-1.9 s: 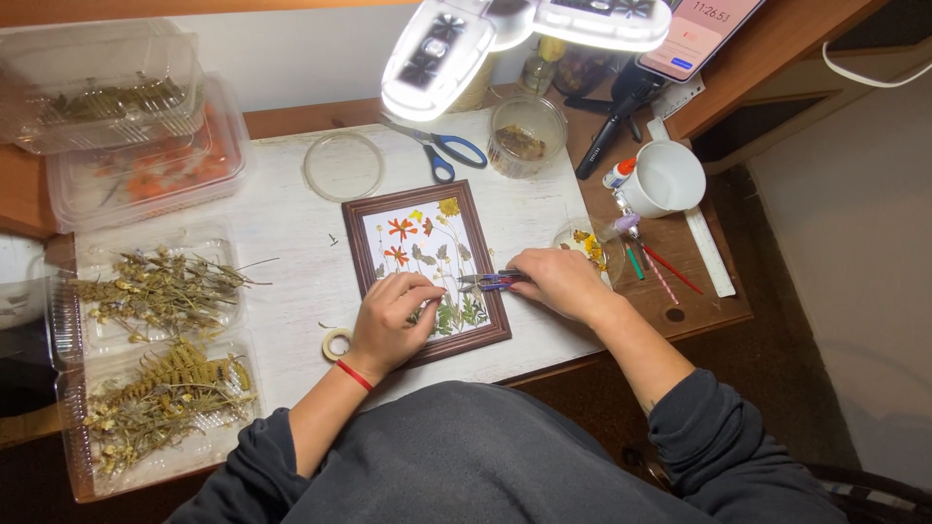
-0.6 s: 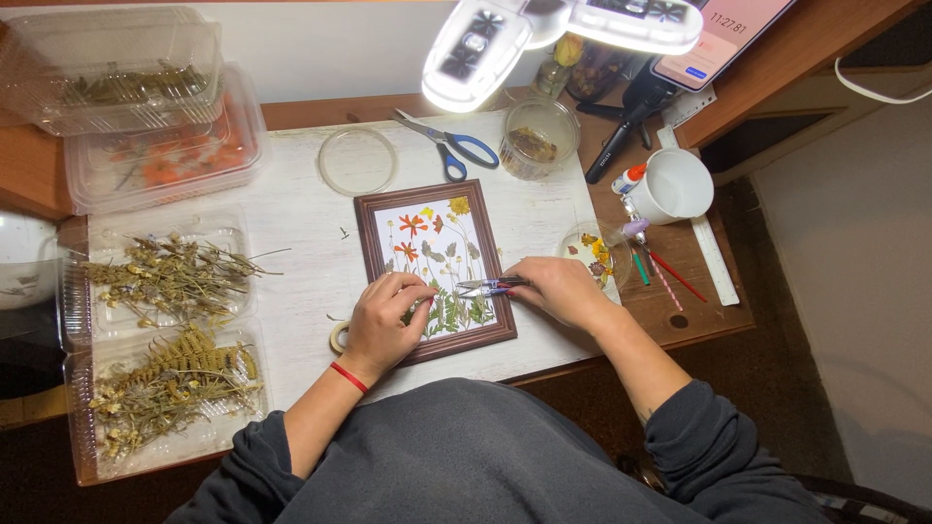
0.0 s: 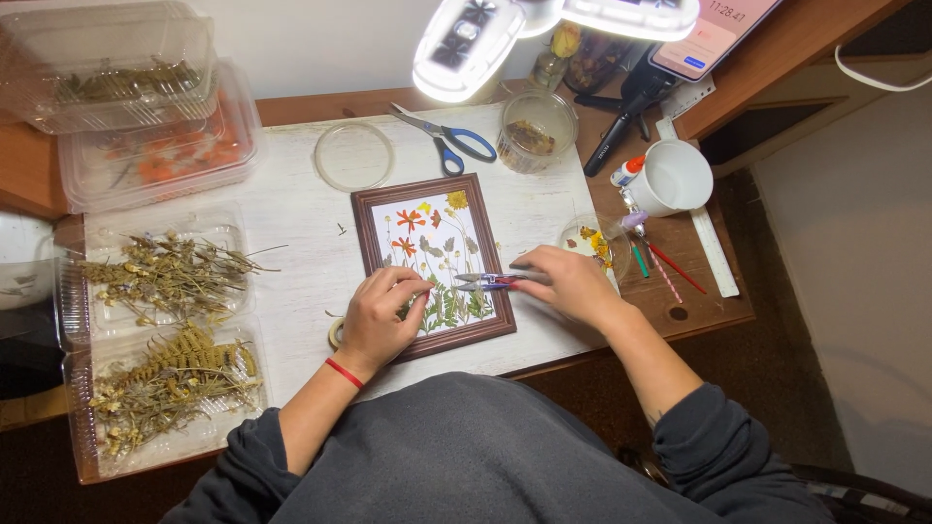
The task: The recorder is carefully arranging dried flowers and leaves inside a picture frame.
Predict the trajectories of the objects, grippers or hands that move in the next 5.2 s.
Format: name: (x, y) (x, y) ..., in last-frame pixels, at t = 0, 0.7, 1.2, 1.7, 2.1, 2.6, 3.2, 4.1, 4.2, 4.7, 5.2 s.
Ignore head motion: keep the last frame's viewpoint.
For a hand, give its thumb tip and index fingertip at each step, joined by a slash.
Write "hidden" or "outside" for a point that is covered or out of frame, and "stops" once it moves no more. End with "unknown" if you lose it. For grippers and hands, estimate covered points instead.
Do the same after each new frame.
roll of masking tape: (336, 333) (359, 330) (358, 328) (368, 339) stops
metal tweezers: hidden (558, 309) (562, 332) (531, 272) (514, 270) (520, 265) (520, 267) (529, 269) stops
left hand: (424, 295)/(428, 289) (353, 347)/(349, 337) (362, 346)/(354, 337) (370, 361)/(364, 344) stops
right hand: (517, 287)/(521, 267) (550, 316)/(538, 332) (552, 334)/(540, 351) (519, 281)/(519, 275) (506, 278)/(509, 276) (512, 277)/(512, 278) (511, 276)/(513, 278) (520, 276)/(521, 277) (516, 278)/(519, 279) (511, 279)/(514, 283) (518, 279)/(523, 285)

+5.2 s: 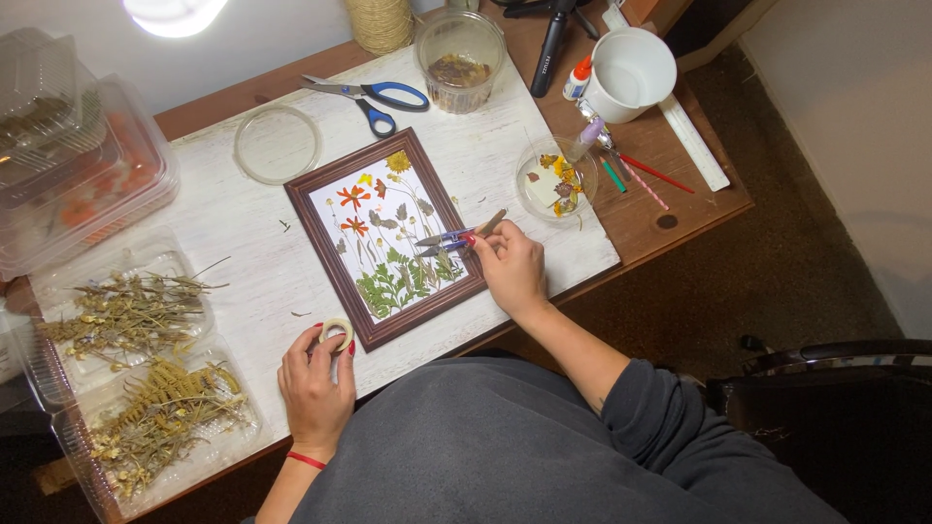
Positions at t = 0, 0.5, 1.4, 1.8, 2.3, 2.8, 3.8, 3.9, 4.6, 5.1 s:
roll of masking tape: (336, 332) (335, 333) (331, 336) (331, 336) (331, 336) (331, 336) (322, 343) (310, 348) (360, 384) (364, 384)
metal tweezers: (486, 229) (487, 227) (477, 227) (476, 227) (476, 228) (509, 231) (570, 239) (590, 243) (414, 338) (409, 336)
left hand: (346, 353)/(337, 339) (409, 346)/(401, 318) (465, 314)/(441, 278) (465, 316)/(442, 277) (464, 316)/(444, 276) (452, 330)/(433, 297) (338, 361)/(326, 350) (330, 359)/(316, 353) (377, 401)/(364, 355) (377, 401)/(368, 377)
right hand: (477, 237)/(484, 243) (478, 239)/(479, 236) (470, 241)/(474, 243) (468, 238)/(470, 244) (468, 239)/(472, 248) (503, 238)/(502, 239) (560, 243)/(563, 237) (577, 239)/(575, 237) (394, 379)/(388, 366) (396, 384)/(376, 357)

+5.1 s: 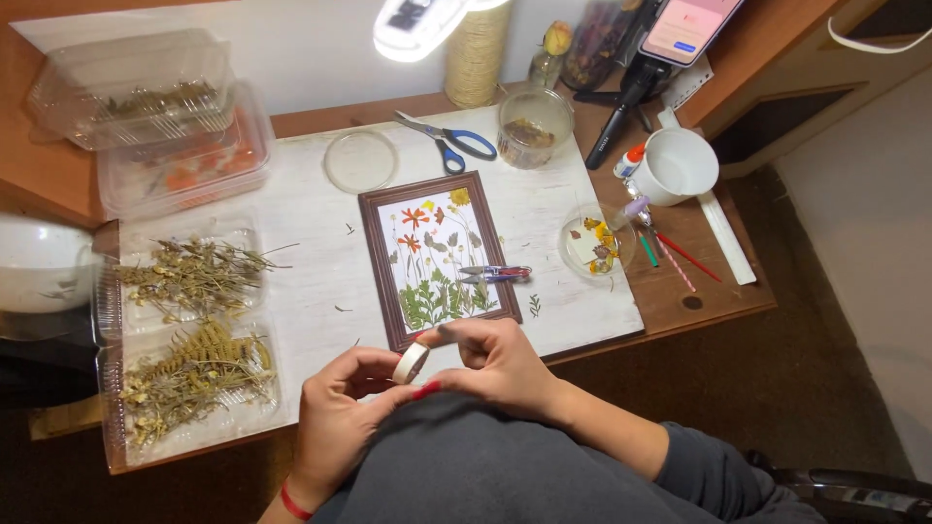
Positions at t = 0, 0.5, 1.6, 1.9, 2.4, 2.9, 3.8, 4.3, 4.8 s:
roll of masking tape: (411, 364) (426, 384) (422, 377) (424, 379) (425, 381) (425, 380) (420, 373) (434, 383) (385, 350)
metal tweezers: (454, 335) (463, 361) (475, 408) (467, 416) (468, 418) (468, 409) (479, 387) (529, 237) (500, 195)
left hand: (413, 388)/(410, 365) (441, 412)/(431, 347) (442, 399)/(427, 340) (439, 398)/(428, 345) (441, 397)/(429, 352) (441, 398)/(429, 354) (445, 399)/(441, 357) (446, 392)/(453, 364) (401, 358)/(402, 326)
right hand: (435, 374)/(422, 348) (445, 377)/(430, 360) (449, 394)/(446, 381) (451, 398)/(446, 387) (449, 399)/(445, 388) (444, 395)/(450, 384) (453, 379)/(455, 365) (536, 246)/(540, 240) (515, 207)/(512, 195)

